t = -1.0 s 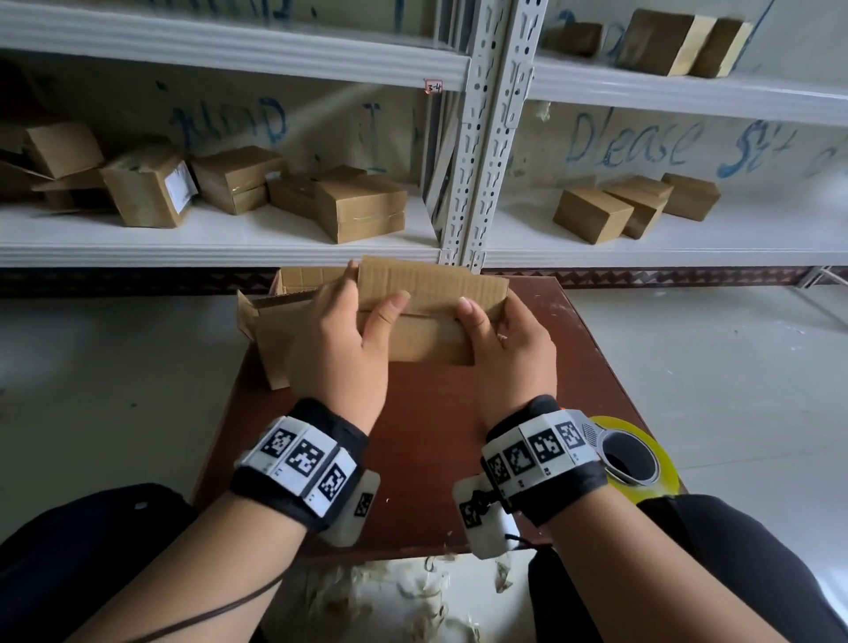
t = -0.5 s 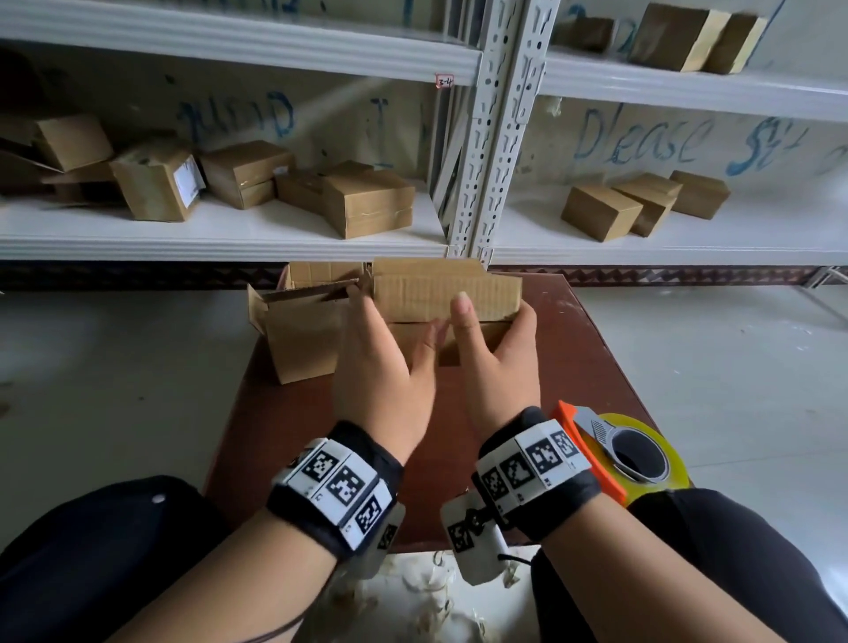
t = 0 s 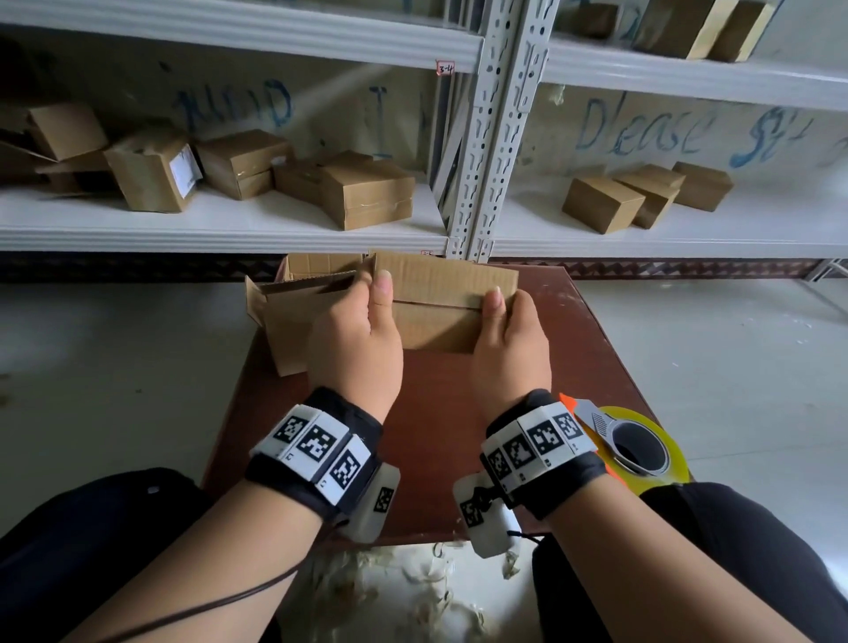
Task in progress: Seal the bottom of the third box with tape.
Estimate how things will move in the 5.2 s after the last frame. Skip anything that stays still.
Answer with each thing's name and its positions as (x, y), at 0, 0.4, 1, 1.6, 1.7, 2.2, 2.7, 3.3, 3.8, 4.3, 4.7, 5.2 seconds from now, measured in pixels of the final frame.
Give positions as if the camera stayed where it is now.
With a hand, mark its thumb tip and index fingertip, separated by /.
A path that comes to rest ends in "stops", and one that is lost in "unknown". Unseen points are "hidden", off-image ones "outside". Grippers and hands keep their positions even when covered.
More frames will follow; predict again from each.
small brown cardboard box: (437, 301) (433, 297) (458, 302) (435, 292) (445, 297) (430, 290) (425, 373) (451, 338) (425, 281) (456, 258) (456, 244) (446, 296)
left hand: (378, 270)/(382, 299) (452, 304)/(380, 288) (389, 273)/(390, 316) (357, 256)/(354, 319) (389, 265)/(378, 323) (375, 260)/(369, 314) (395, 317)/(345, 372) (389, 308)/(405, 355) (392, 300)/(406, 315) (408, 293)/(376, 245) (395, 299)/(375, 264) (411, 308)/(396, 298)
right hand: (497, 286)/(490, 312) (455, 302)/(485, 324) (501, 280)/(509, 298) (516, 257)/(495, 287) (472, 278)/(494, 296) (480, 274)/(487, 292) (466, 323)/(491, 337) (465, 310)/(491, 286) (454, 291)/(474, 277) (444, 317)/(464, 296) (453, 329)/(474, 306) (463, 320)/(460, 322)

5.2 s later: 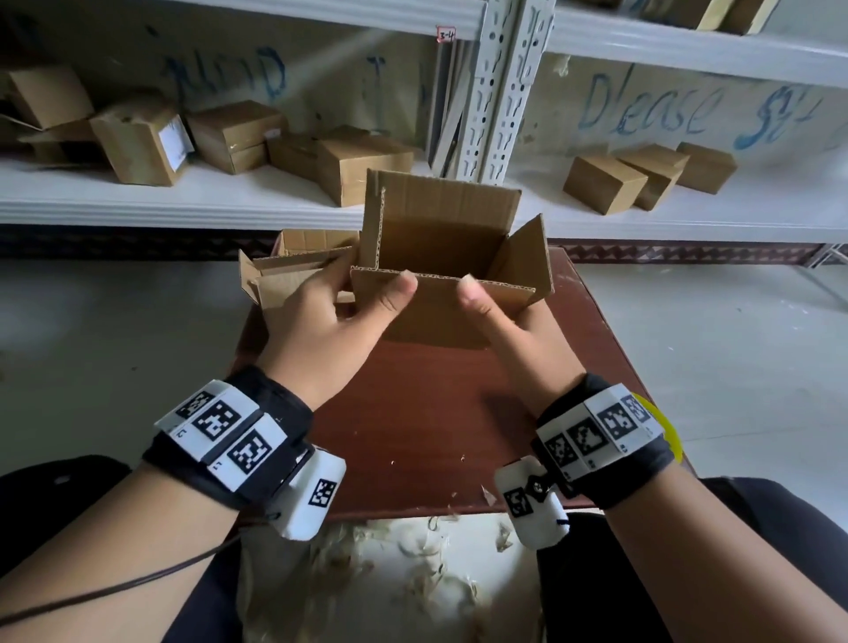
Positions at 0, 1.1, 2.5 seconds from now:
small brown cardboard box: (445, 268) (431, 359) (335, 336)
left hand: (409, 278)/(394, 270) (358, 260)/(358, 285) (299, 300)/(299, 310)
right hand: (461, 293)/(458, 296) (510, 275)/(513, 281) (396, 293)/(387, 304)

